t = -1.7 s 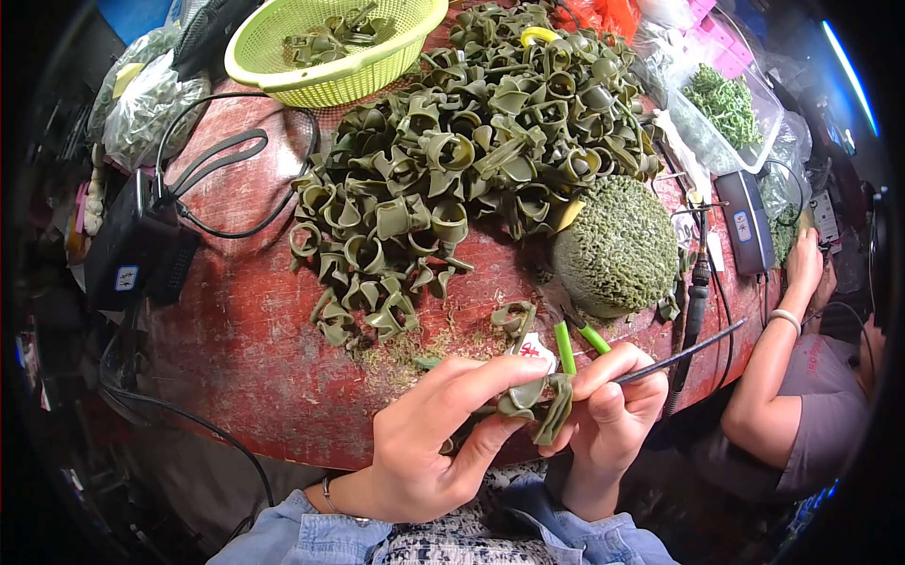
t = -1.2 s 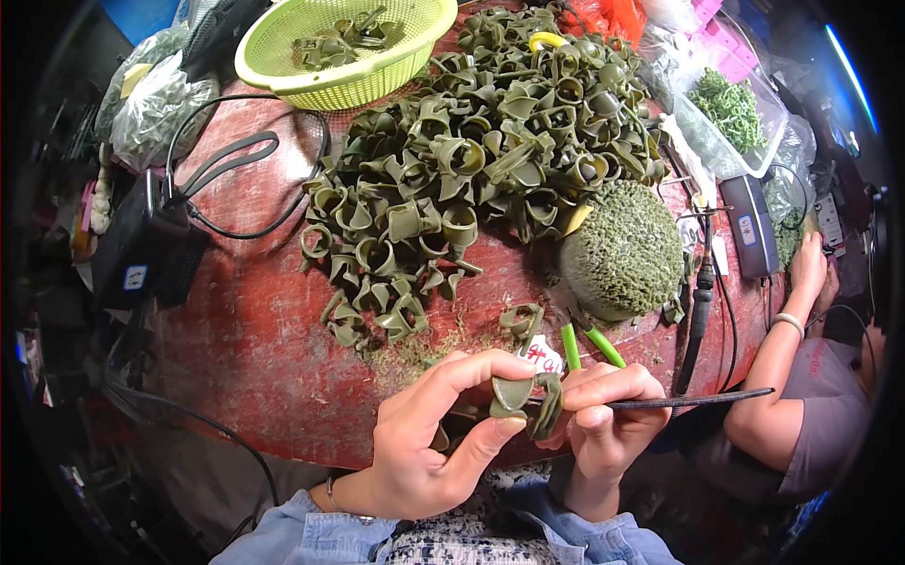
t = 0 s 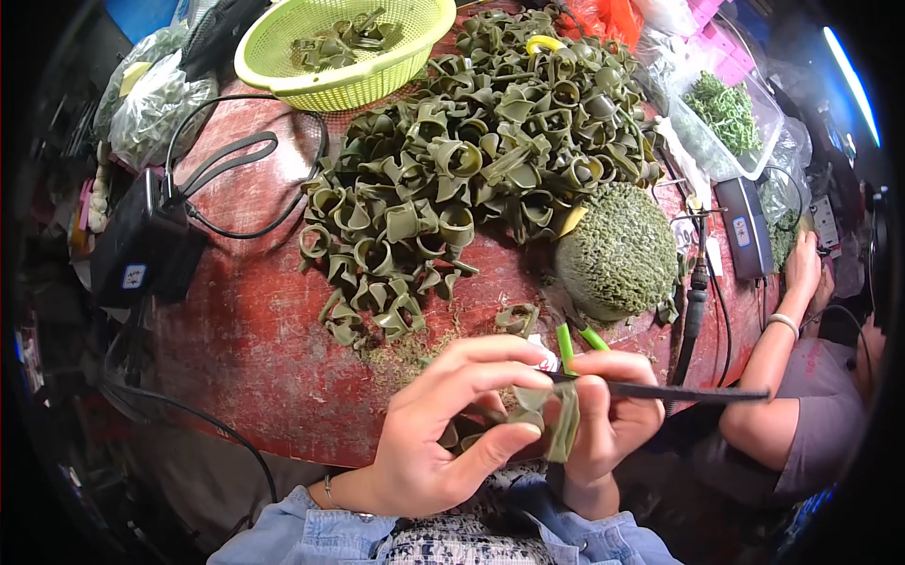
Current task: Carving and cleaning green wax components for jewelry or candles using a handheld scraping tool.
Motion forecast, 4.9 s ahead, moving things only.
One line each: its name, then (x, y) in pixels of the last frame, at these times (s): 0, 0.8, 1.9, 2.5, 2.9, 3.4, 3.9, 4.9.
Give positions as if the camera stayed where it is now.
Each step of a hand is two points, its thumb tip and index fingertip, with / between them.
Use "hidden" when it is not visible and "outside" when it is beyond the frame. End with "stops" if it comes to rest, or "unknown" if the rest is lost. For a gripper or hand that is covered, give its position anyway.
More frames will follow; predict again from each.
black scraping knife: (653, 391) (656, 444) (652, 431) (649, 441) (654, 446) (602, 433) (542, 409) (504, 397)
green wax ring component: (540, 415) (536, 408) (542, 404) (516, 409) (516, 405) (515, 376) (430, 403) (421, 419)
left hand: (534, 425)/(531, 373) (536, 421)/(525, 376) (536, 426)/(526, 373) (505, 404)/(522, 376) (492, 386)/(524, 373) (508, 391)/(515, 342) (389, 366)/(431, 379) (398, 348)/(416, 374)
right hand: (590, 381)/(588, 361) (601, 432)/(587, 402) (613, 424)/(593, 396) (618, 445)/(588, 418) (605, 438)/(586, 405) (557, 418)/(574, 380) (489, 345)/(481, 328) (481, 318)/(497, 313)

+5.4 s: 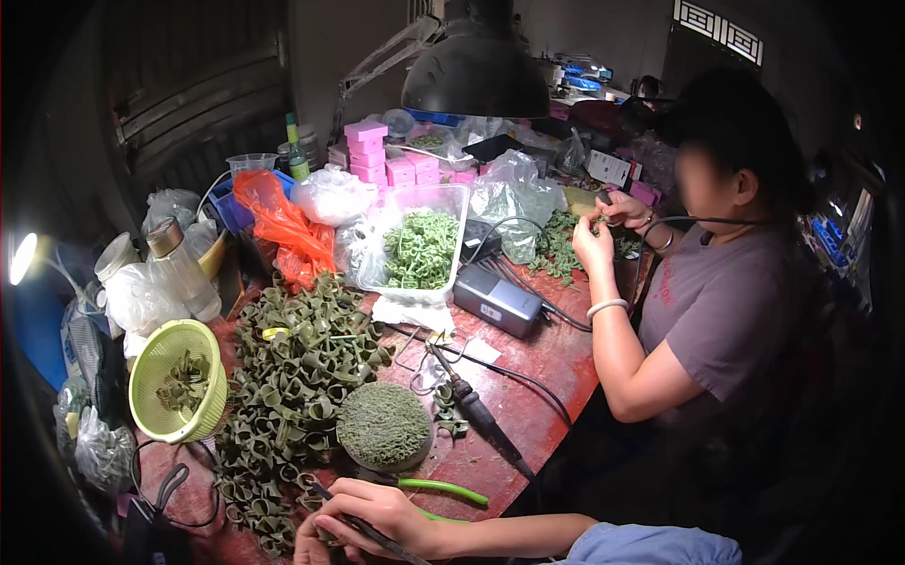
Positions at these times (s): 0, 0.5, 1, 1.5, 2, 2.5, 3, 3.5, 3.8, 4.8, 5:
black scraping knife: (371, 531) (366, 527) (420, 537) outside hidden hidden hidden outside (502, 547) (418, 494) (425, 495)
green wax ring component: (337, 564) (343, 557) (348, 550) (359, 548) (346, 548) (341, 535) (363, 538) (355, 543) (335, 540) (357, 539) (357, 539)
left hand: (305, 533)/(320, 519) (313, 536)/(338, 529) (332, 541)/(331, 519) (334, 545)/(354, 528) (338, 539)/(355, 525) (336, 537)/(356, 527) (332, 537)/(346, 526) (350, 543)/(359, 524) (351, 543)/(357, 520) (363, 542)/(362, 521) (362, 542)/(362, 520)
right hand: (324, 520)/(330, 516) (331, 524)/(329, 521) (337, 515)/(330, 509) outside outside outside outside outside outside (397, 514)/(380, 508) (402, 519)/(386, 516)

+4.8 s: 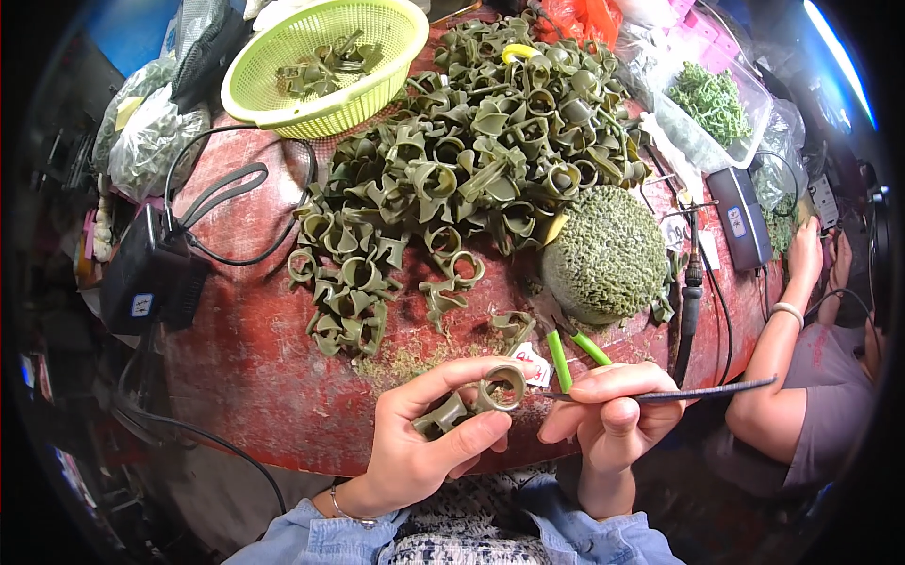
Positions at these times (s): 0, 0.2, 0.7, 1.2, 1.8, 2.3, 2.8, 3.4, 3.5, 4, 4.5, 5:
black scraping knife: (653, 395) (649, 398) (645, 405) (647, 412) (648, 426) (649, 428) (647, 422) (655, 412) (655, 419) (590, 467) stops
green wax ring component: (485, 395) (489, 398) (490, 404) (497, 407) (497, 412) (494, 422) (491, 429) (501, 429) (500, 422) (497, 409) stops
left hand: (500, 411)/(502, 368) (506, 414)/(508, 369) (498, 418)/(521, 373) (492, 400)/(521, 382) (485, 397)/(533, 383) (481, 393)/(534, 391) (482, 386)/(533, 405) (498, 391)/(544, 398) (494, 388)/(541, 383) (486, 381)/(522, 368) (492, 379)/(527, 380) (491, 384)/(524, 378)
right hand: (599, 404)/(575, 379) (585, 409)/(563, 390) (590, 419)/(558, 404) (580, 418)/(559, 401) (590, 435)/(564, 405) (589, 445)/(566, 408) (595, 441)/(566, 407) (607, 417)/(575, 396) (603, 415)/(575, 397) (524, 432)/(526, 407) (534, 419)/(541, 395) (537, 424)/(546, 396)

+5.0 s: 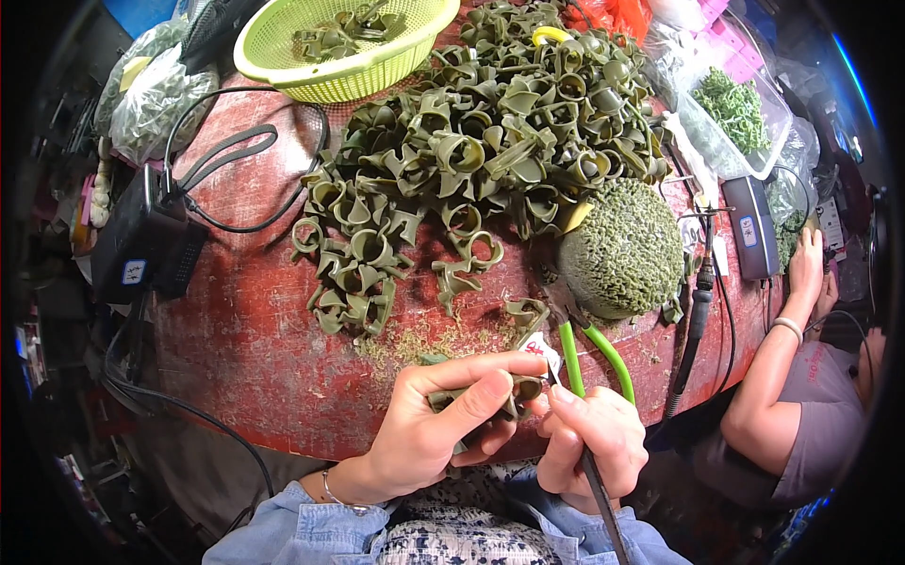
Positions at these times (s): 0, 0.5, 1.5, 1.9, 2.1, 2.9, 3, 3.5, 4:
black scraping knife: (590, 468) (565, 478) (579, 433) (551, 433) (601, 449) (640, 449) (644, 442) (641, 451) (642, 460)
green wax ring component: (509, 400) (502, 399) (492, 379) (479, 391) (507, 392) stops
left hand: (501, 374)/(531, 368) (495, 371)/(526, 368) (496, 390)/(511, 349) (491, 410)/(496, 342) (521, 408)/(525, 358) (510, 411)/(517, 366) (509, 411)/(518, 367) (508, 408)/(522, 375) (514, 407)/(525, 376)
right hand: (543, 417)/(557, 388) (528, 423)/(536, 401) (523, 406)/(540, 384) (513, 446)/(511, 400) (554, 417)/(576, 375) (568, 449)/(567, 409) (574, 441)/(576, 400) (572, 453)/(576, 411) (564, 462)/(583, 417)

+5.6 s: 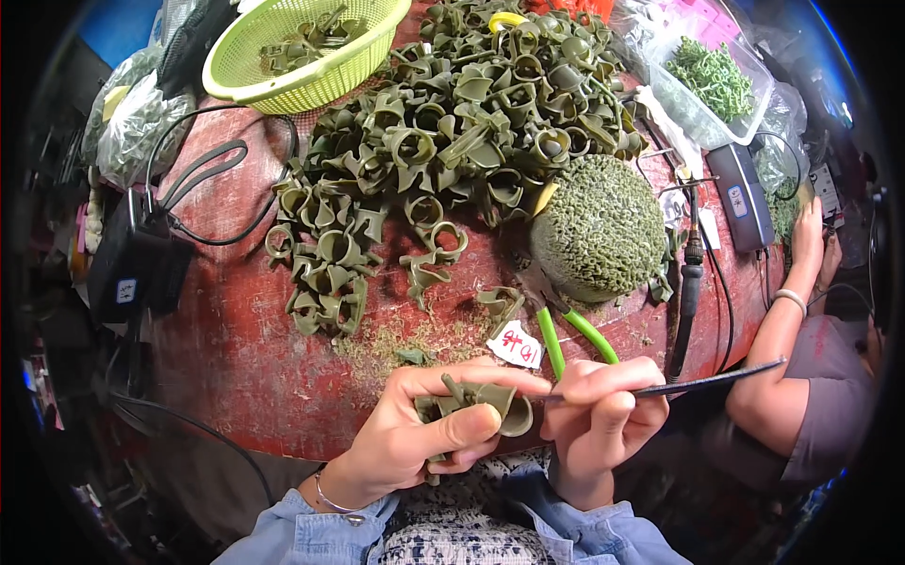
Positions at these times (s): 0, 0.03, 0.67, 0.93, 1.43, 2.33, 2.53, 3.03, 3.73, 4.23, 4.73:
black scraping knife: (656, 390) (655, 391) (650, 432) (659, 430) (657, 433) (593, 411) (605, 397) (597, 419) (594, 408) (594, 410) (629, 440)
green wax ring component: (489, 407) (488, 407) (483, 391) (485, 391) (480, 392) (501, 409) (513, 402) (489, 392) (499, 385) (487, 391) (453, 395)
left hand: (501, 410)/(528, 386) (499, 409)/(527, 386) (497, 403)/(519, 358) (496, 405)/(523, 359) (499, 410)/(515, 356) (514, 409)/(516, 340) (540, 450)/(528, 346) (517, 436)/(509, 343) (503, 398)/(503, 344) (511, 436)/(520, 347) (511, 419)/(484, 343)
right hand: (623, 409)/(579, 392) (620, 403)/(578, 388) (597, 427)/(567, 402) (611, 437)/(577, 406) (610, 437)/(574, 407) (535, 385)/(539, 373) (563, 381)/(554, 378) (532, 385)/(541, 370) (531, 384)/(545, 355) (529, 388)/(540, 369) (554, 434)/(554, 395)

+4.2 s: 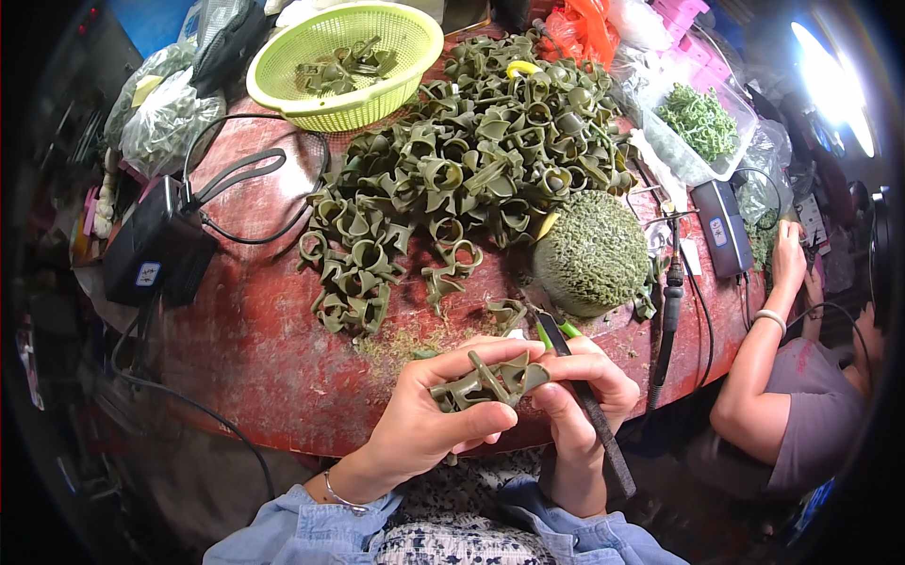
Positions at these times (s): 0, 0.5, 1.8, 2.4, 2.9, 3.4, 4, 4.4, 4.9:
black scraping knife: (587, 400) (618, 417) (610, 426) (612, 422) (595, 432) (608, 433) (612, 422) (621, 426) (626, 421)
green wax ring component: (495, 383) (467, 384) (474, 385) (477, 384) (471, 380) (477, 381) stops
left hand: (518, 415)/(522, 347) (517, 405)/(494, 341) (523, 409)/(488, 350) (528, 412)/(492, 345) (521, 402)/(490, 346) (525, 404)/(490, 347) (514, 410)/(489, 357) stops
right hand: (530, 383)/(541, 364) (554, 415)/(554, 381) (534, 425)/(555, 387) (536, 429)/(547, 395) (532, 432)/(549, 395) (529, 430)/(549, 390) (533, 421)/(555, 380) (541, 424)/(552, 388) (550, 397)/(558, 374)

